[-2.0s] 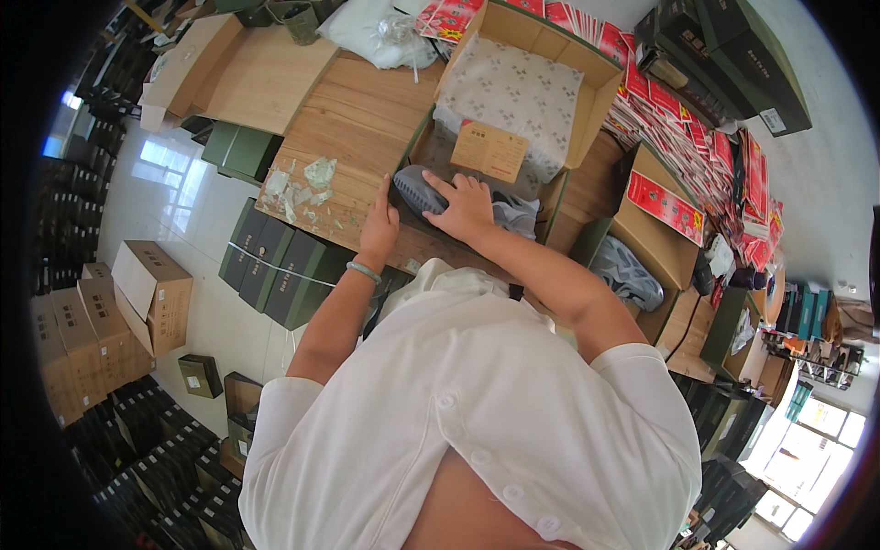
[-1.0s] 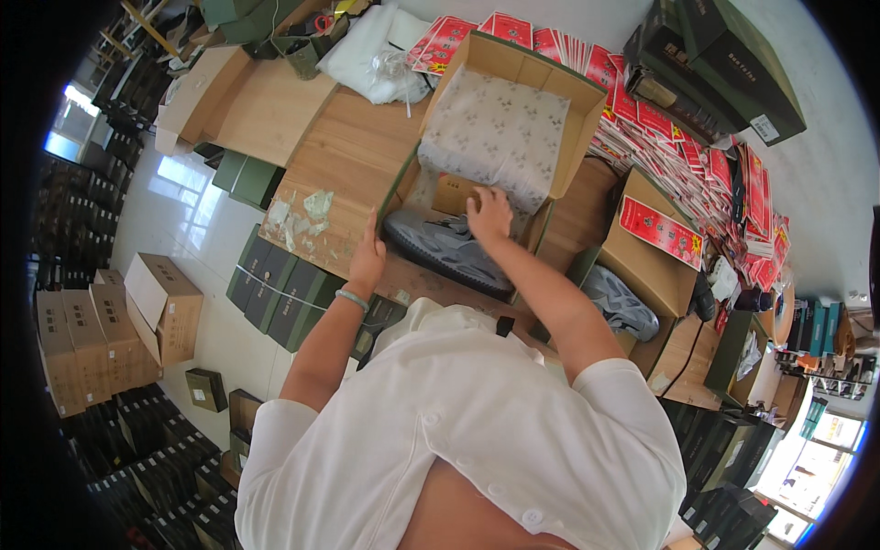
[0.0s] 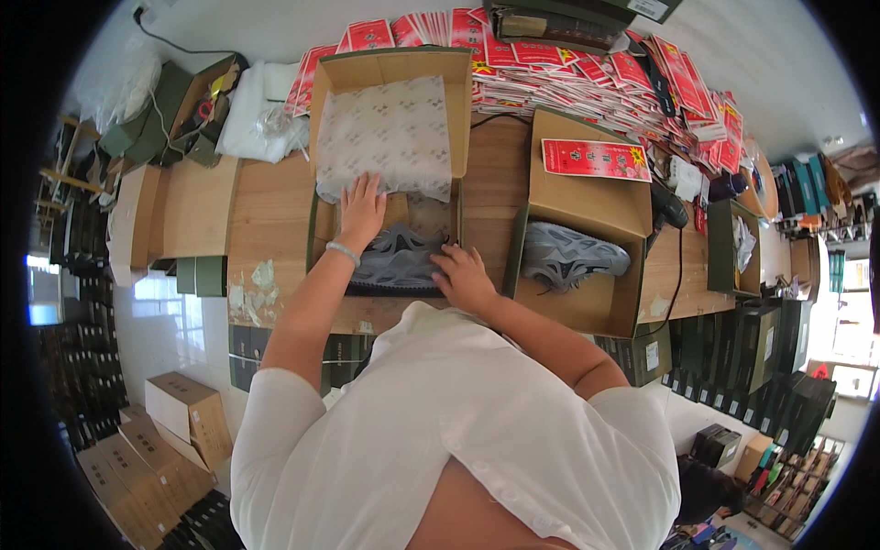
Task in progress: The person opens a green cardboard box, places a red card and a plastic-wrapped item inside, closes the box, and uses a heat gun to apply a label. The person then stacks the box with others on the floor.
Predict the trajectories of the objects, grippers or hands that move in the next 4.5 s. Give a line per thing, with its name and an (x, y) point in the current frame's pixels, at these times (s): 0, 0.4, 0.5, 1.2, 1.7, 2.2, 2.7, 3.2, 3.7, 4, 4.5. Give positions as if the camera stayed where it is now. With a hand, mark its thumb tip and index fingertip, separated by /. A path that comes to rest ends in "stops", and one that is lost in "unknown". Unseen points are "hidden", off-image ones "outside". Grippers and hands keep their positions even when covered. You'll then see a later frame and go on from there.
gray sneaker: (572, 256) (572, 256) (572, 256) (566, 253) (578, 177) (380, 211) (385, 212) (388, 219) (374, 218) stops
red printed packet: (595, 159) (595, 159) (595, 159) (595, 159) (595, 159) (595, 159) (595, 159) (595, 159) (599, 158) (600, 159) (545, 161)
left hand: (380, 197)/(375, 176) (399, 165)/(394, 146) (389, 164)/(382, 145) (402, 258)/(393, 243) (402, 253)/(390, 262) (402, 255)/(393, 263) (400, 257)/(392, 266) (400, 257)/(392, 259) (393, 256)/(385, 255) (382, 257)/(385, 260) (422, 236)/(423, 209)
right hand: (439, 275)/(438, 256) (474, 285)/(478, 265) (513, 275)/(517, 257) (591, 269)/(600, 238) (594, 218)/(627, 197) (405, 225)/(397, 195) (405, 226)/(399, 200) (402, 231)/(396, 201) (596, 169)/(603, 167) (604, 165)/(605, 164) (597, 207)/(580, 183)

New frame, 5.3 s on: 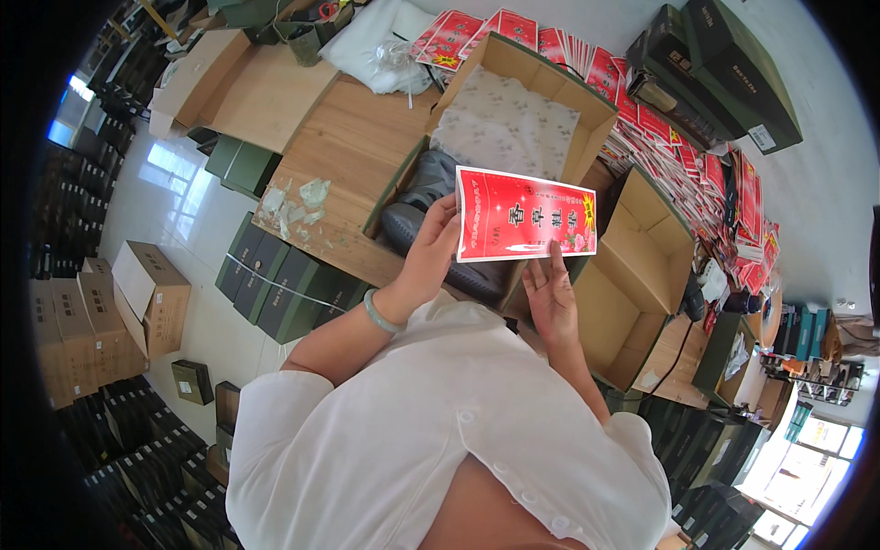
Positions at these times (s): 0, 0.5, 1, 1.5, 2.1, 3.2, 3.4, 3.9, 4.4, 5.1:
green shoe box: (481, 168) (481, 168) (481, 168) (481, 168) (481, 168) (481, 168) (481, 168) (500, 170) (475, 188) (467, 210)
patterned tissue paper: (506, 125) (506, 125) (506, 125) (506, 130) (518, 131) (465, 210) (466, 209) (467, 217) (467, 217) hidden
red printed packet: (525, 216) (497, 215) (471, 212) (475, 205) (475, 205) (475, 205) (475, 205) (475, 205) (475, 205) hidden
left hand: (459, 214)/(469, 195) (425, 201)/(431, 191) (407, 184)/(413, 170) (462, 131)/(452, 107) (472, 109)/(472, 86) (425, 278)/(428, 255) (436, 273)/(426, 259) (399, 246)/(403, 233) (327, 209)/(340, 201) (392, 206)/(389, 192)
right hand: (566, 273)/(554, 243) (523, 268)/(514, 245) (470, 248)/(463, 244) (542, 172)/(567, 163) (560, 173)/(565, 175) (441, 284)/(457, 277) (439, 282)/(458, 280) (575, 190)/(580, 193) (564, 217)/(569, 199) (515, 264)/(527, 265)

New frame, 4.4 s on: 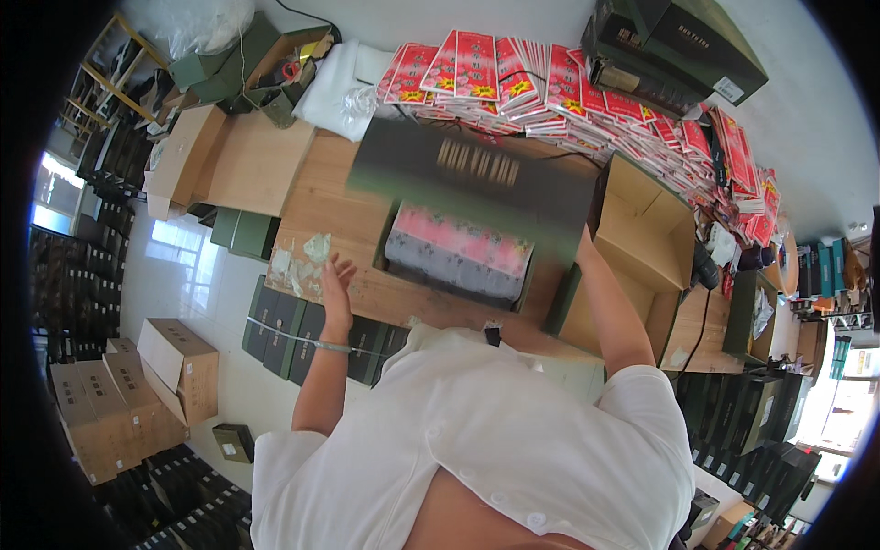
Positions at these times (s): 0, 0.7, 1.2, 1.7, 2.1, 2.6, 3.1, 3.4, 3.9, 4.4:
green shoe box: (465, 213) (460, 237) (408, 187) (354, 174) stops
green shoe box with white labels: (630, 261) (630, 261) (630, 261) (630, 261) (625, 267) (599, 248) (587, 269) (580, 246) (525, 215) (598, 235)
left hand: (330, 264)/(342, 254) (390, 249)/(385, 235) (338, 223)/(345, 223) (339, 267)/(343, 264) (546, 314)/(537, 298) (503, 293)/(493, 285) (544, 284)/(522, 265) (501, 265)/(485, 253) (505, 212)/(480, 182) (580, 287)/(578, 226)
right hand: (556, 220)/(557, 201) (518, 277)/(532, 275) (387, 277)/(398, 229) (483, 246)/(498, 220) (677, 264)/(685, 266) (655, 274)/(664, 260) (639, 304)/(630, 302) (656, 299)/(641, 285) (664, 282)/(678, 286) (670, 273)/(669, 274)

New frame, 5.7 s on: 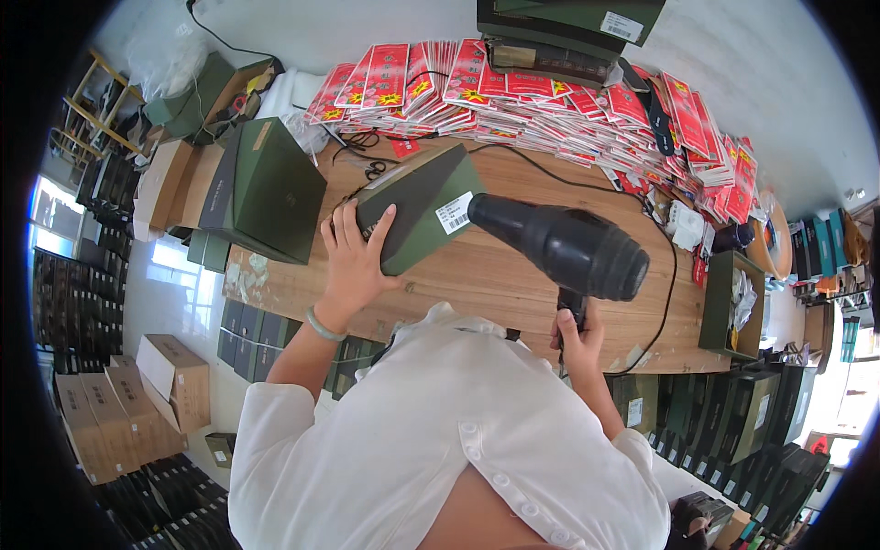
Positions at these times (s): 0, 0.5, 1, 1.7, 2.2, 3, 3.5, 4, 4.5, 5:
green shoe box with white labels: (417, 208) (412, 214) (419, 217) (421, 208) (421, 207) (418, 208) (418, 207) (418, 207) (417, 207) (385, 189)
black hair dryer: (571, 247) (534, 244) (548, 249) (537, 261) (543, 241) (531, 238) (530, 233) (537, 228) (532, 246) (534, 251)
right hand: (562, 308)/(570, 292) (533, 312)/(548, 291) (528, 314)/(547, 295) (522, 330)/(546, 308) (525, 320)/(549, 294) (513, 309)/(538, 282) (515, 310)/(537, 284) (516, 305)/(541, 278) (514, 317)/(535, 295) (522, 322)/(544, 297)

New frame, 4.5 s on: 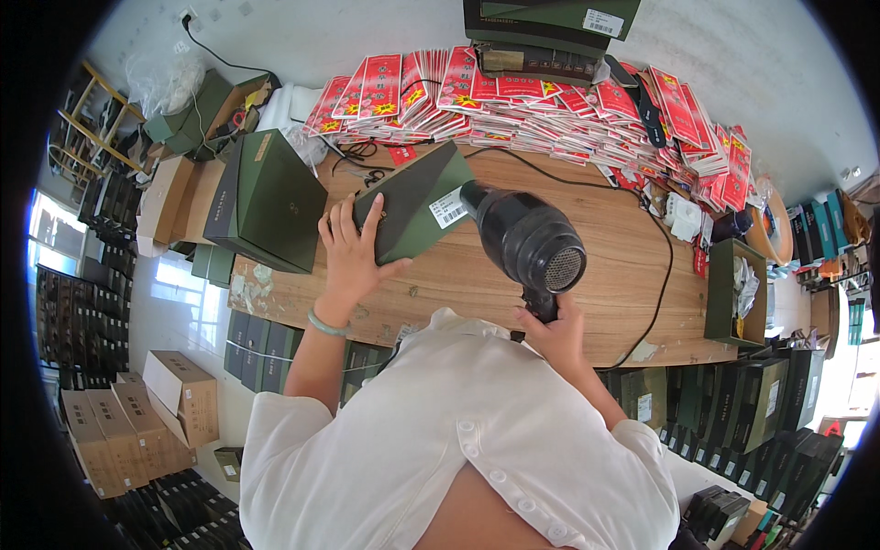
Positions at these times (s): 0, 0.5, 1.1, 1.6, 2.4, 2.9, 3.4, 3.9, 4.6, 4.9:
green shoe box with white labels: (413, 202) (384, 193) (395, 209) (405, 219) stops
black hair dryer: (528, 239) (530, 245) (539, 262) (537, 250) (539, 222) (523, 203) (544, 227) (532, 222) (544, 224) (562, 238)
left hand: (405, 261)/(378, 197) (369, 258)/(367, 209) (369, 255)/(354, 195) (380, 268)/(366, 204) (389, 259)/(365, 209) stops
right hand: (515, 311)/(534, 289) (523, 315)/(544, 291) (521, 327)/(537, 307) (535, 324)/(551, 299) (534, 301)/(555, 271) (525, 287)/(541, 263) (541, 301)/(562, 273) (533, 303)/(551, 268) (542, 309)/(559, 279) (549, 320)/(568, 291)

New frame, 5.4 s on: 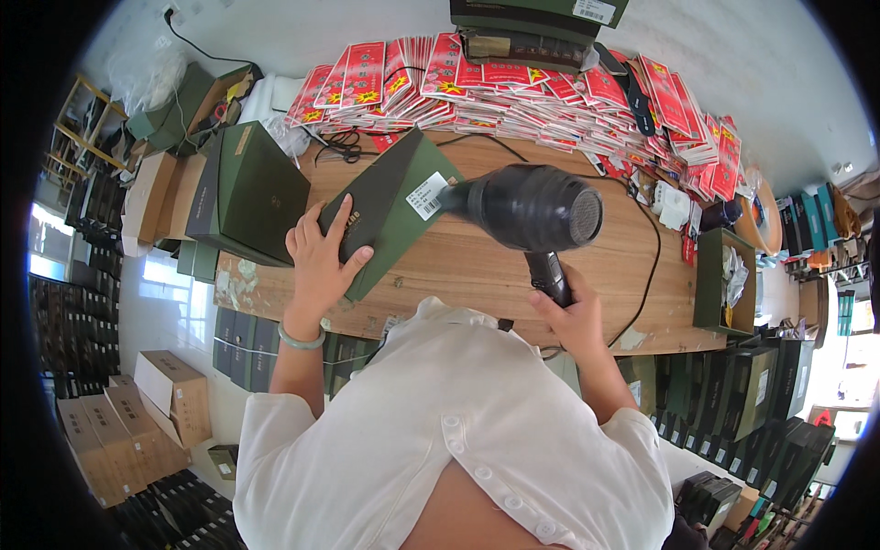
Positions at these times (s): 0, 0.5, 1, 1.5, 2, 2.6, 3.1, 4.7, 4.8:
green shoe box with white labels: (385, 210) (382, 209) (390, 207) (401, 203) (423, 255) (423, 256) (423, 260) (412, 249) (412, 249)
black hair dryer: (531, 208) (516, 179) (620, 200) (628, 245) (606, 237) stops
left hand: (373, 250)/(347, 201) (373, 250)/(347, 202) (385, 266)/(346, 197) (380, 282)/(365, 195) (400, 323)/(401, 246) (409, 324)/(403, 252) (412, 324)/(404, 252) (396, 315)/(394, 234) (396, 314)/(394, 234)
right hand: (529, 293)/(545, 265) (518, 263)/(528, 253) (614, 235)/(603, 252) (596, 260)/(602, 272) (486, 239)/(487, 218) (490, 239)/(480, 220) (492, 246)/(487, 229) (455, 249)/(430, 242) (455, 247)/(427, 245)

